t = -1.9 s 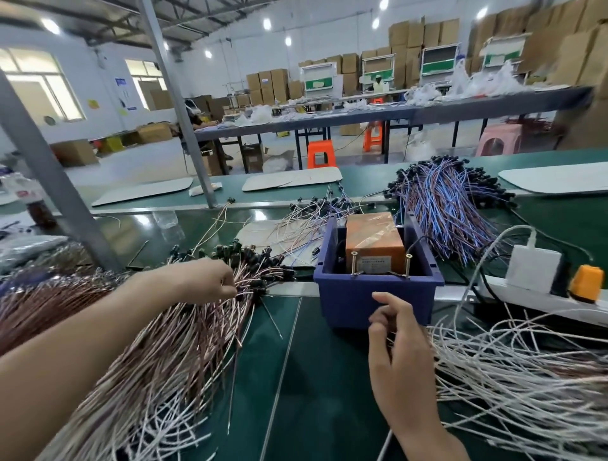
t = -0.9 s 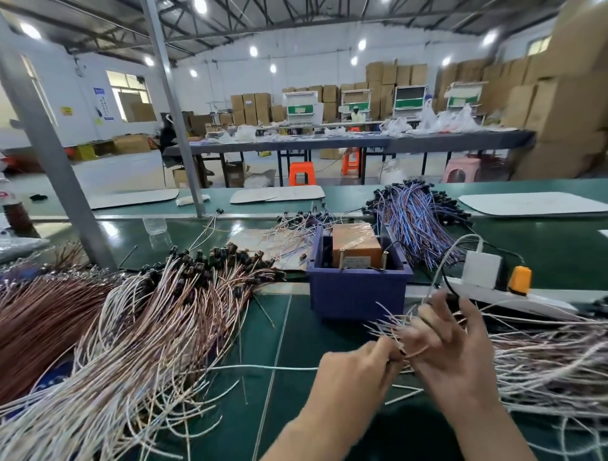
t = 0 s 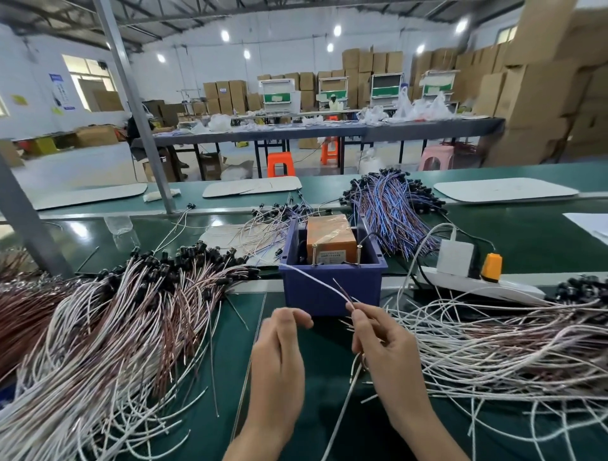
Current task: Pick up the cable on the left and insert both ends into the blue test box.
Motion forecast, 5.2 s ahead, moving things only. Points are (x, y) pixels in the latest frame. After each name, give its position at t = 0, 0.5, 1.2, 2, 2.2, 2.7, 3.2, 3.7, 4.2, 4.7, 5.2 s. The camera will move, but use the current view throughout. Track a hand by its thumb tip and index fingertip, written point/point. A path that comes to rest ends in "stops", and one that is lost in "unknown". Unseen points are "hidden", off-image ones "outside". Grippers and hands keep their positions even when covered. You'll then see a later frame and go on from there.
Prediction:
white and brown cable with black indicator lamp: (348, 300) (322, 319) (338, 343) (341, 326) (343, 327) (343, 329) (344, 330) (342, 332) (342, 339) (344, 343) (414, 375)
left hand: (282, 305)/(313, 313) (228, 299)/(260, 291) (252, 304)/(266, 311) (301, 273)/(300, 280) (303, 274)/(303, 280) (301, 273)/(301, 280) (304, 274)/(305, 280) (305, 276)/(304, 280) (295, 280)/(299, 286) (271, 311)/(259, 288) (403, 377)/(403, 372)
right hand: (356, 312)/(344, 307) (343, 320)/(334, 314) (384, 302)/(376, 288) (376, 285)/(376, 282) (375, 286)/(378, 280) (371, 287)/(371, 283) (368, 288)/(370, 283) (366, 289)/(367, 283) (368, 296)/(366, 293) (388, 314)/(372, 317) (467, 299)/(448, 313)

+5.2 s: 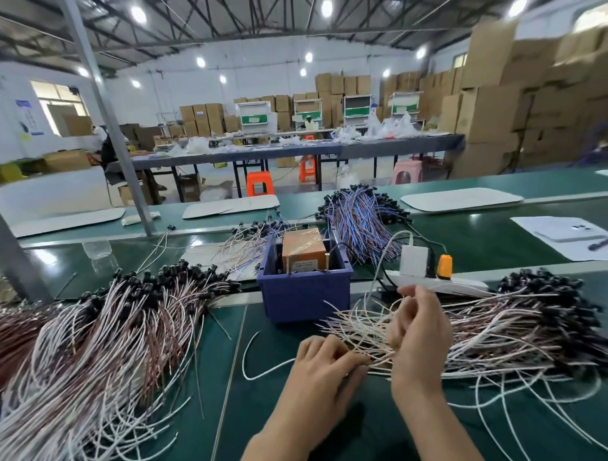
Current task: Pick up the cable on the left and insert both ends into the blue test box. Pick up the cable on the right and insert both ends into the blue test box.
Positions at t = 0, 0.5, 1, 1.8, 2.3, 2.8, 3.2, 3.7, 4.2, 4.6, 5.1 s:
white and brown cable with black indicator lamp: (376, 361) (446, 303) (472, 315) hidden hidden hidden hidden hidden hidden hidden hidden
white and brown cable with black indicator lamp: hidden hidden hidden hidden hidden (124, 333) (251, 384) (340, 359) (301, 346) (298, 337) (301, 323)
left hand: (367, 363)/(369, 360) (377, 315)/(381, 310) (412, 312)/(406, 292) (236, 328)/(245, 328) (147, 299)/(138, 301) (120, 279)/(119, 287) (333, 343)/(332, 338) (317, 358)/(314, 361) (278, 330)/(279, 327) (294, 335)/(297, 333) (242, 321)/(270, 340)
right hand: (413, 291)/(397, 303) (541, 241)/(509, 260) (562, 258)/(544, 232) (299, 333)/(290, 317) (304, 340)/(291, 324) (311, 340)/(293, 323) (357, 298)/(327, 291) (407, 296)/(391, 294) (329, 341)/(309, 323) (300, 343)/(290, 328) (322, 333)/(309, 327)

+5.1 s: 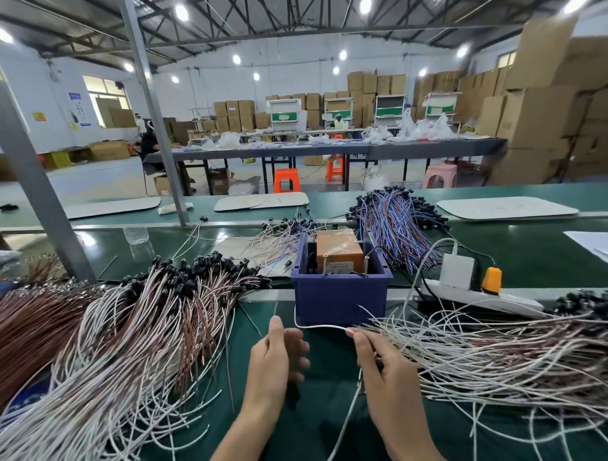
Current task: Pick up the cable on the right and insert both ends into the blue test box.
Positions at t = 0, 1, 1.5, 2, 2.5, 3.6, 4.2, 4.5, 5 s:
white and brown cable with black indicator lamp: (337, 327) (330, 384) (332, 380) (337, 382) stops
left hand: (275, 318)/(301, 340) (262, 309)/(273, 311) (289, 290)/(298, 296) (294, 290)/(303, 300) (292, 291)/(305, 296) (294, 288)/(304, 297) (300, 290)/(305, 296) stops
right hand: (360, 339)/(345, 332) (384, 324)/(381, 317) (375, 292)/(376, 302) (373, 285)/(370, 290) (371, 282)/(368, 288) stops

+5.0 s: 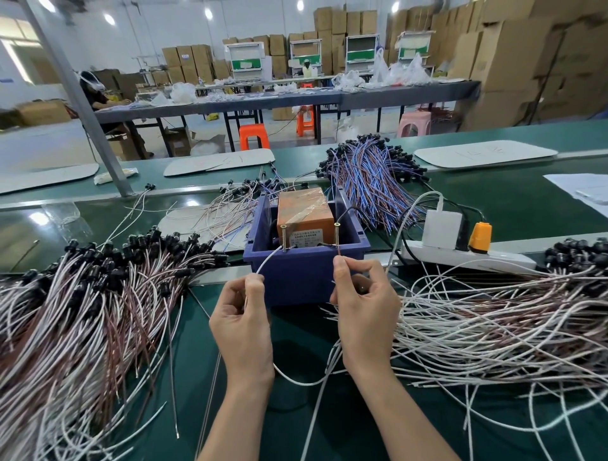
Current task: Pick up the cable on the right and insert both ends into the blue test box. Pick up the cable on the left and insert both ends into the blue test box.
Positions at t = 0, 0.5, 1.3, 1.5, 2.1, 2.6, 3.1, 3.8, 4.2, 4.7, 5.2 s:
white and brown cable with black indicator lamp: (308, 384) (307, 384) (309, 378) (310, 378) (308, 376) (309, 376) (309, 376) (309, 376) (305, 384) (363, 347) (395, 344)
left hand: (255, 275)/(263, 283) (258, 276)/(266, 287) (257, 276)/(265, 287) (255, 273)/(265, 280) (248, 274)/(259, 280) (246, 275)/(259, 280) (249, 273)/(260, 278) (247, 274)/(260, 280) (224, 292)/(240, 297) (357, 356)/(361, 326) (359, 365)/(358, 361)
right hand: (340, 258)/(339, 263) (339, 256)/(337, 261) (340, 251)/(340, 264) (341, 251)/(340, 265) (343, 252)/(343, 264) (345, 251)/(344, 265) (347, 250)/(346, 260) (346, 250)/(346, 259) (342, 271)/(324, 277) (440, 286)/(377, 279) (505, 255)/(465, 245)

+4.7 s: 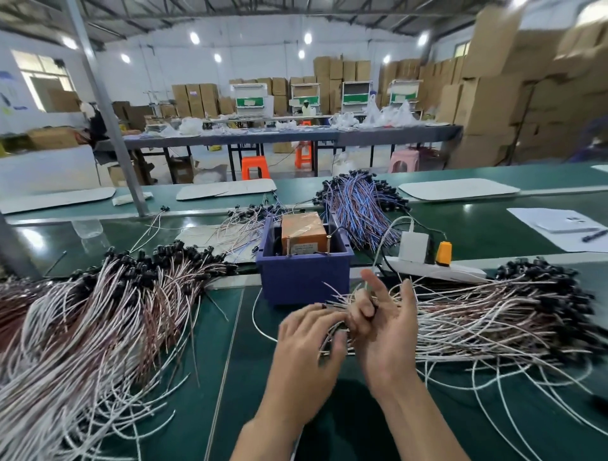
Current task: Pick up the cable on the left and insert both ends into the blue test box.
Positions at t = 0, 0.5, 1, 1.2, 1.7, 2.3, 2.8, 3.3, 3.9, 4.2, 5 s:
white and brown cable with black indicator lamp: (346, 323) (369, 320) (221, 186) hidden hidden hidden hidden hidden hidden hidden hidden
white and brown cable with black indicator lamp: hidden hidden hidden hidden hidden hidden (189, 295) (264, 316) (347, 316) (338, 312) (312, 302)
left hand: (341, 329)/(345, 310) (342, 334)/(342, 336) (221, 163)/(223, 169) (248, 143)/(224, 136) (184, 243)/(178, 245) (172, 277)/(165, 279) (206, 214)/(203, 216) (329, 293)/(327, 290) (332, 323)/(333, 325) (301, 309)/(301, 310) (297, 301)/(299, 294)
right hand: (401, 278)/(356, 273) (444, 257)/(416, 248) (352, 281)/(339, 275) (346, 284)/(332, 286) (341, 293)/(327, 292) (334, 300)/(323, 302) (352, 292)/(336, 299) (346, 287)/(306, 300) (427, 269)/(423, 287) (418, 275)/(419, 276) (318, 313)/(311, 313)

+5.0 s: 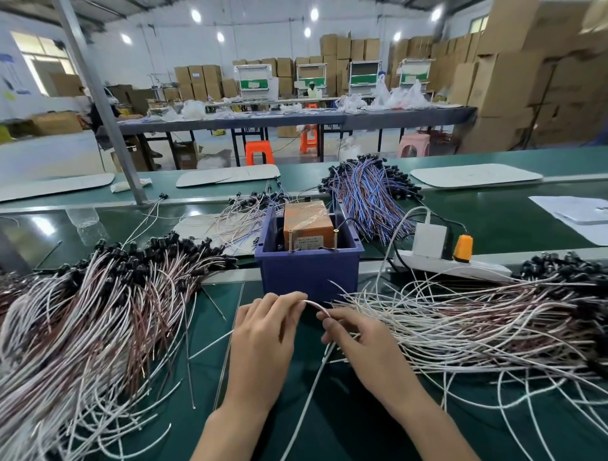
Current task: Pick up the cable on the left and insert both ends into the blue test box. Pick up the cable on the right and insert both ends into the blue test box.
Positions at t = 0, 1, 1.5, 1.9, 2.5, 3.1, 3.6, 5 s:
white and brown cable with black indicator lamp: (317, 305) (299, 310) (314, 327) (315, 323) (317, 324) (317, 328) (315, 323) (517, 262)
left hand: (300, 304)/(302, 295) (223, 299)/(228, 297) (257, 275)/(265, 286) (271, 270)/(276, 278) (272, 272)/(278, 278) (276, 272)/(279, 279) (253, 271)/(266, 279) (461, 279)/(459, 276)
right hand: (323, 317)/(316, 316) (342, 301)/(335, 306) (351, 278)/(350, 271) (340, 274)/(338, 270) (348, 273)/(343, 267) (343, 274)/(342, 260) (342, 274)/(338, 262) outside/(590, 192)

